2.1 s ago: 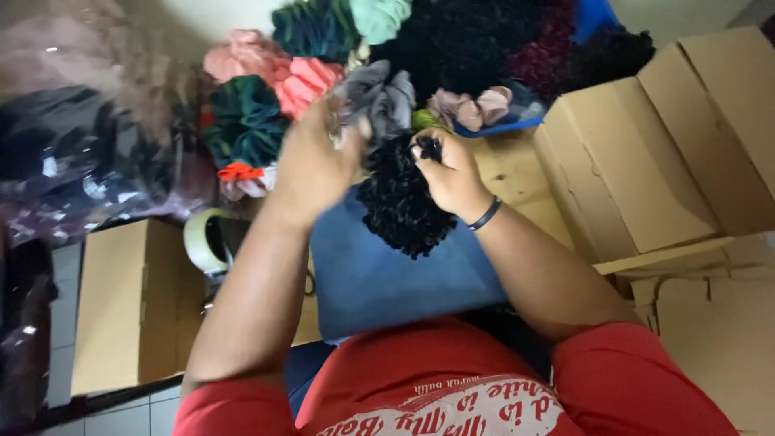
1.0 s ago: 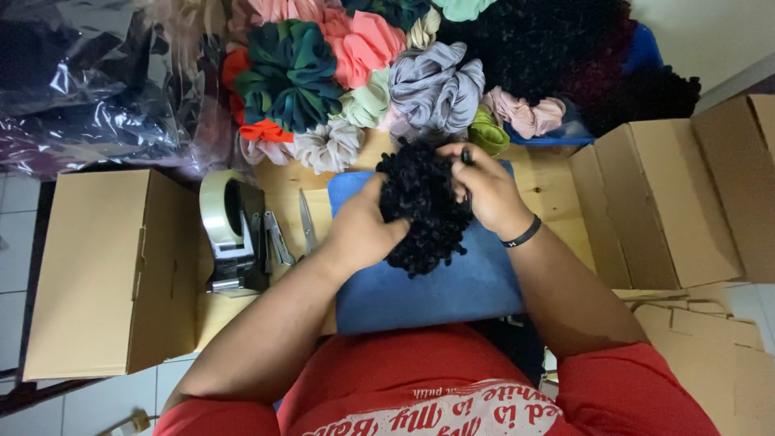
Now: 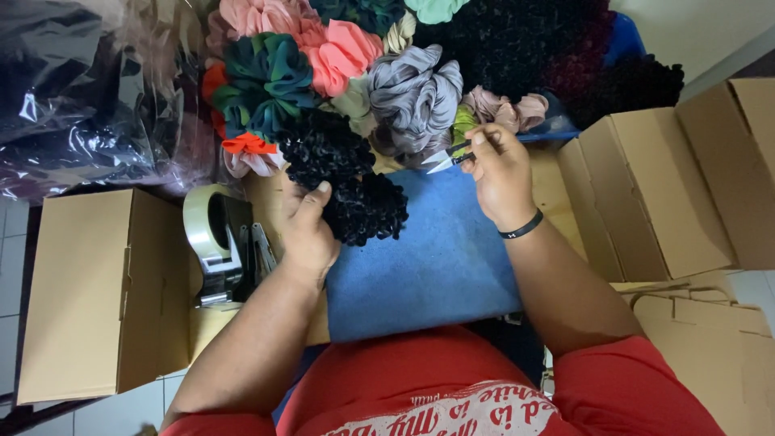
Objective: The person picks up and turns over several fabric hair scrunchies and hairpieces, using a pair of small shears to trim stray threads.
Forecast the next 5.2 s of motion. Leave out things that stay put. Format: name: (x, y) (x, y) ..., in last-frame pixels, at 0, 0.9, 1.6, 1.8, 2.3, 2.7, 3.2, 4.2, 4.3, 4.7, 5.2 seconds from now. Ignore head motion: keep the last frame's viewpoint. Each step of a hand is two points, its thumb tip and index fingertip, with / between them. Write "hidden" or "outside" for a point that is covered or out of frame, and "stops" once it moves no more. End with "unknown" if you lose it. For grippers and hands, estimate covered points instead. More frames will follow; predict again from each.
black curly scrunchie hairpiece: (344, 179) (356, 184) (376, 196) (377, 197) (373, 187) (394, 190) (386, 192) (392, 193) (391, 193) (396, 222) (388, 203)
small black-handled thread shears: (451, 155) (501, 103) (475, 124) (471, 127) (453, 163) (414, 226) (419, 218) (420, 199) (419, 196) (420, 201) (413, 188)
left hand: (322, 185)/(311, 166) (343, 190)/(338, 167) (362, 194)/(360, 182) (368, 195)/(359, 173) (381, 205)/(354, 166) (413, 240)/(392, 171) (392, 220)/(380, 169) (403, 257)/(392, 186) (394, 246)/(391, 187) (397, 234)/(391, 168) (395, 238)/(372, 168)
right hand: (476, 134)/(469, 134) (505, 114)/(496, 120) (480, 132)/(476, 133) (477, 136)/(473, 135) (459, 167)/(440, 149) (418, 220)/(390, 220) (422, 218)/(401, 208) (429, 200)/(405, 195) (428, 198)/(404, 190) (421, 203)/(396, 190) (406, 188)/(395, 188)

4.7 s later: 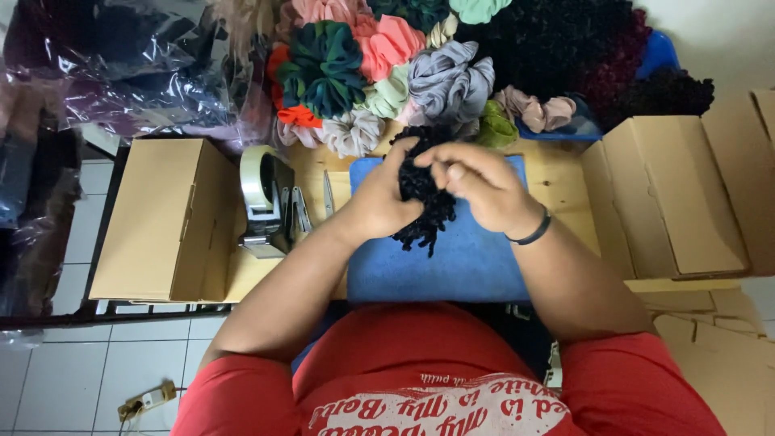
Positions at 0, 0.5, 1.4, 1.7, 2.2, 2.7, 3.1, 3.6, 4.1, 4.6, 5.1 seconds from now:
black curly scrunchie hairpiece: (423, 188) (417, 175) (414, 164) (418, 158) (413, 156) (417, 165) (414, 166) (418, 166) (417, 166) (414, 167) (415, 157)
small black-handled thread shears: (446, 166) (441, 162) (445, 161) (434, 182) (432, 193) (443, 163) (437, 181) (446, 163) (444, 163) (438, 169) (440, 185)
left hand: (422, 202)/(423, 143) (419, 209)/(406, 146) (425, 183)/(419, 152) (430, 195)/(424, 167) (421, 181)/(411, 170) (421, 210)/(411, 162) (406, 181)/(407, 178) (440, 209)/(416, 152) (416, 197)/(420, 158) (413, 199)/(412, 164) (417, 191)/(414, 190)
right hand: (447, 166)/(426, 155) (435, 161)/(424, 161) (443, 157)/(426, 153) (426, 176)/(412, 178) (422, 185)/(408, 189) (437, 160)/(425, 158) (427, 174)/(418, 183) (440, 158)/(426, 157) (439, 160)/(425, 164) (432, 170)/(422, 172) (422, 185)/(417, 196)

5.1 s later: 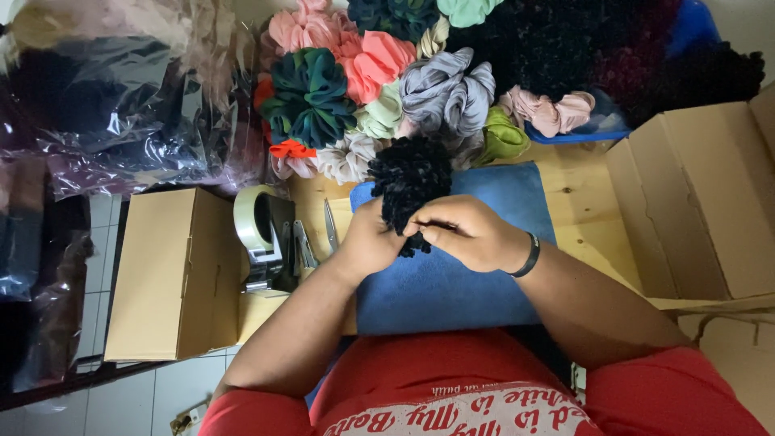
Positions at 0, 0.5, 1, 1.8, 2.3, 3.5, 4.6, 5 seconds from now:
black curly scrunchie hairpiece: (411, 188) (407, 191) (414, 202) (413, 204) (412, 205) (415, 200) (411, 197) (416, 201)
small black-handled thread shears: (436, 224) (441, 220) (449, 198) (450, 230) (452, 198) (455, 209) (445, 223) (451, 210)
left hand: (419, 219)/(415, 217) (416, 222)/(416, 206) (436, 251)/(426, 215) (439, 241)/(434, 208) (429, 256)/(432, 220) (424, 240)/(423, 228) (433, 244)/(433, 228) (448, 265)/(431, 218)
right hand: (416, 227)/(412, 237) (427, 218)/(417, 224) (445, 195)/(427, 204) (435, 237)/(423, 245) (450, 199)/(440, 209) (445, 210)/(432, 217) (446, 223)/(434, 238) (442, 214)/(437, 214)

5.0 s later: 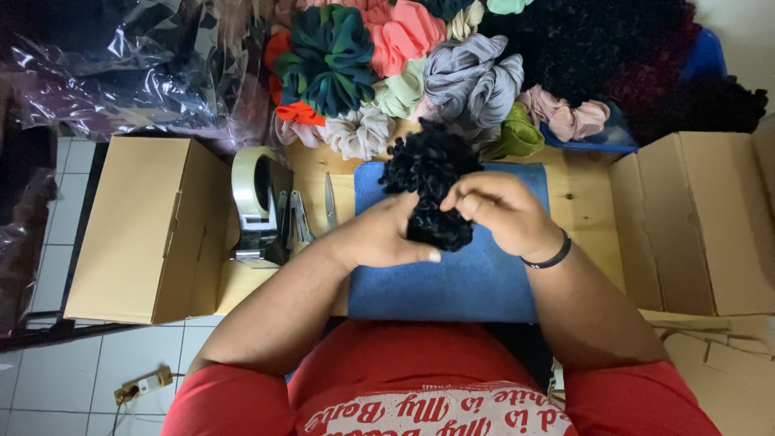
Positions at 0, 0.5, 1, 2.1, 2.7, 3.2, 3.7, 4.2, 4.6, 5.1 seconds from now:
small black-handled thread shears: (470, 197) (464, 196) (455, 205) (468, 189) (489, 185) (465, 195) (460, 197) (449, 207) (462, 214) (469, 221)
left hand: (459, 253)/(442, 204) (438, 222)/(435, 212) (436, 215)/(437, 204) (436, 254)/(435, 199) (419, 225)/(423, 211) (430, 233)/(430, 178) (433, 236)/(437, 194) (430, 239)/(427, 178) (419, 218)/(428, 194) (448, 231)/(443, 197)
right hand: (460, 200)/(454, 200) (459, 201)/(450, 210) (443, 205)/(438, 220) (466, 191)/(455, 200) (498, 176)/(475, 194) (469, 197)/(453, 192) (458, 197)/(463, 221) (442, 208)/(459, 234) (452, 217)/(441, 226) (463, 224)/(442, 236)

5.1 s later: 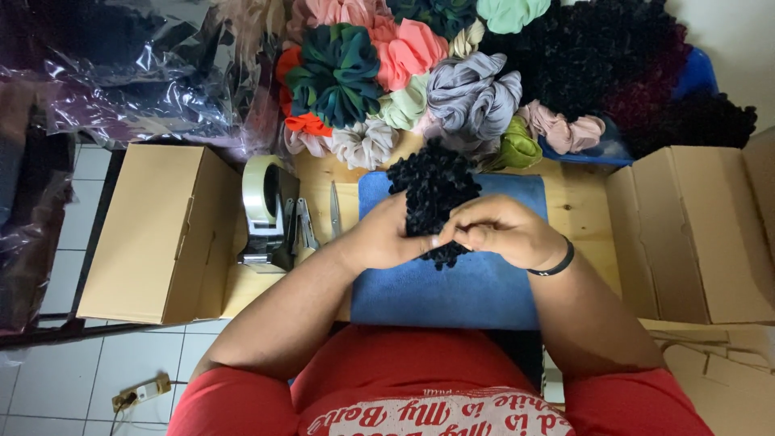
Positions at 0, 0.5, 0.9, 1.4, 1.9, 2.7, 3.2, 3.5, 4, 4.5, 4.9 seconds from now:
black curly scrunchie hairpiece: (434, 195) (432, 204) (430, 194) (435, 196) (427, 185) (434, 186) (418, 184) (431, 190) (431, 201) (432, 196) (435, 195)
small black-handled thread shears: (470, 228) (465, 215) (470, 205) (472, 203) (473, 201) (456, 214) (465, 207) (467, 198) (458, 210) (464, 215) (474, 199)
left hand: (449, 238)/(445, 206) (438, 223)/(437, 215) (428, 213)/(427, 212) (445, 242)/(433, 225) (425, 207)/(424, 210) (446, 228)/(440, 223) (416, 208)/(406, 217) (432, 239)/(418, 227) (436, 245)/(437, 222) (439, 222)/(430, 207) (428, 240)/(433, 209)
right hand: (464, 230)/(444, 242) (465, 216)/(446, 220) (470, 208)/(448, 205) (473, 205)/(450, 204) (474, 204)/(449, 206) (456, 216)/(438, 219) (468, 212)/(455, 207) (472, 200)/(452, 207) (454, 211)/(448, 227) (464, 220)/(444, 226) (479, 204)/(462, 210)

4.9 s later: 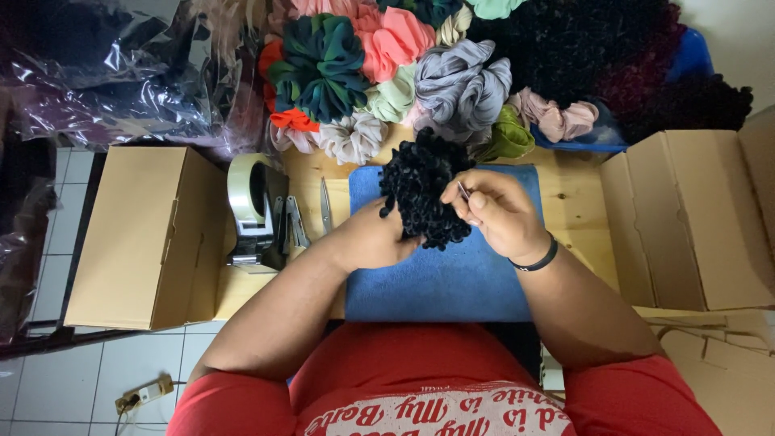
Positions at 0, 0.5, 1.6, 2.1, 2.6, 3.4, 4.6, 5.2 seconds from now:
small black-handled thread shears: (465, 193) (460, 193) (448, 202) (453, 202) (467, 198) (458, 198) (448, 217) (451, 216)
left hand: (422, 235)/(426, 203) (415, 216)/(415, 216) (431, 232)/(436, 223) (418, 208)/(426, 200) (425, 194)/(420, 185) (439, 231)/(435, 187) (409, 198)/(413, 210) (423, 206)/(429, 203)
right hand: (470, 198)/(454, 204) (456, 197)/(444, 203) (442, 204)/(434, 220) (451, 207)/(438, 213) (475, 203)/(464, 195) (454, 199)/(443, 208) (441, 218)/(427, 223) (444, 213)/(425, 224)

